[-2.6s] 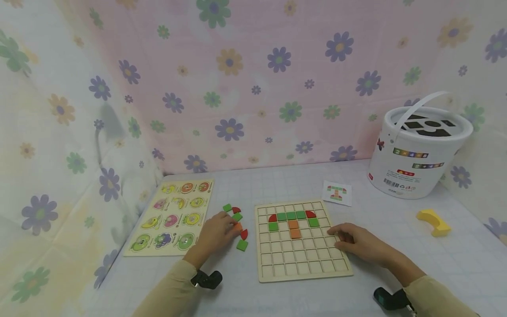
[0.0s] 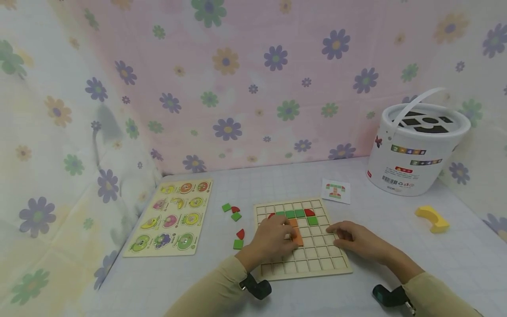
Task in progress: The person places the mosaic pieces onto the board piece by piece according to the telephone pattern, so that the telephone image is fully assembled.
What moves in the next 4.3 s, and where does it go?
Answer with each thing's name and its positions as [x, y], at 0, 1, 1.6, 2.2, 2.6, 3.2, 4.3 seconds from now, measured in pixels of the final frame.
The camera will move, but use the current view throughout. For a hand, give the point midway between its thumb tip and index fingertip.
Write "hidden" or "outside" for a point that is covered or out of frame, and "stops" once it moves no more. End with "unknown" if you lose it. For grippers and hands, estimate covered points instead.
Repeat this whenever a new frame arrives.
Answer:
left hand: [302, 244] [303, 243] [303, 244] [300, 244] [283, 240] [237, 235] [252, 232]

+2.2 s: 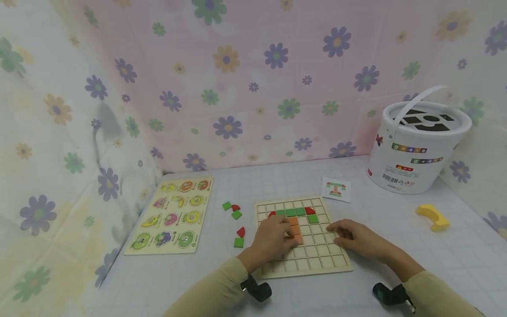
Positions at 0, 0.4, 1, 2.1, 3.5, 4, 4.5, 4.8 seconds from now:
red quarter-circle tile: [241, 232] [241, 232] [241, 232] [244, 228] [294, 225] [307, 233] [308, 237] [307, 237]
left hand: [301, 242] [283, 239] [237, 234] [253, 230] [304, 228] [315, 236] [315, 241] [315, 242]

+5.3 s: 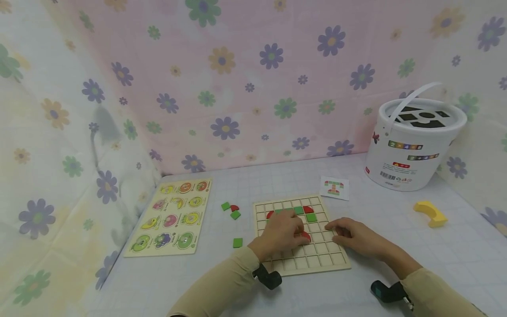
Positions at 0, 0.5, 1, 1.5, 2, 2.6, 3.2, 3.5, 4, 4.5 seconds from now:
red quarter-circle tile: [234, 208] [234, 208] [234, 208] [234, 208] [234, 208] [234, 208] [233, 208] [233, 204] [250, 212] [272, 232]
left hand: [310, 240] [309, 241] [310, 241] [295, 237] [234, 221] [239, 212] [238, 209] [238, 206] [255, 216] [278, 236]

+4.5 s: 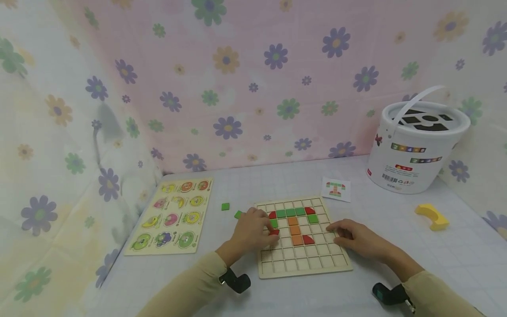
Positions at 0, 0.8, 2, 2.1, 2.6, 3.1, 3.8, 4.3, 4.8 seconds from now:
red quarter-circle tile: [274, 232] [288, 241] stops
left hand: [279, 237] [293, 247] [293, 247] [295, 245] [297, 245] [296, 246] [294, 245] [288, 239] [246, 243]

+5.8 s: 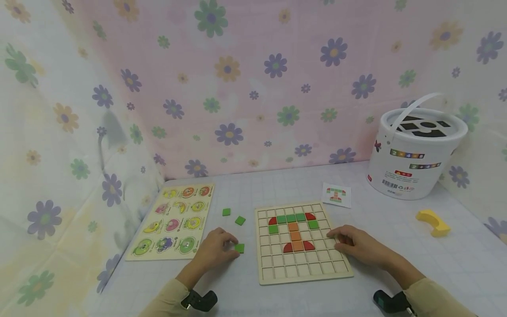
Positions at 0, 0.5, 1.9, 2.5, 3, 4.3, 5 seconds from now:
green square tile: [239, 248] [239, 248] [287, 258] stops
left hand: [243, 252] [242, 251] [290, 262] [293, 264] [292, 262] [293, 261] [250, 228]

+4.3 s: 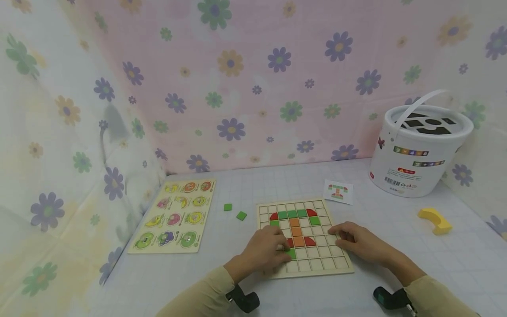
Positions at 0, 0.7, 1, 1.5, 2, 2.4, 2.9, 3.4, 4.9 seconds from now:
green square tile: [242, 216] [242, 216] [242, 216] [242, 216] [241, 217] [240, 217] [268, 221] [308, 247] [303, 252]
left hand: [294, 257] [251, 224] [245, 220] [248, 218] [246, 219] [244, 219] [272, 224] [309, 249] [307, 254]

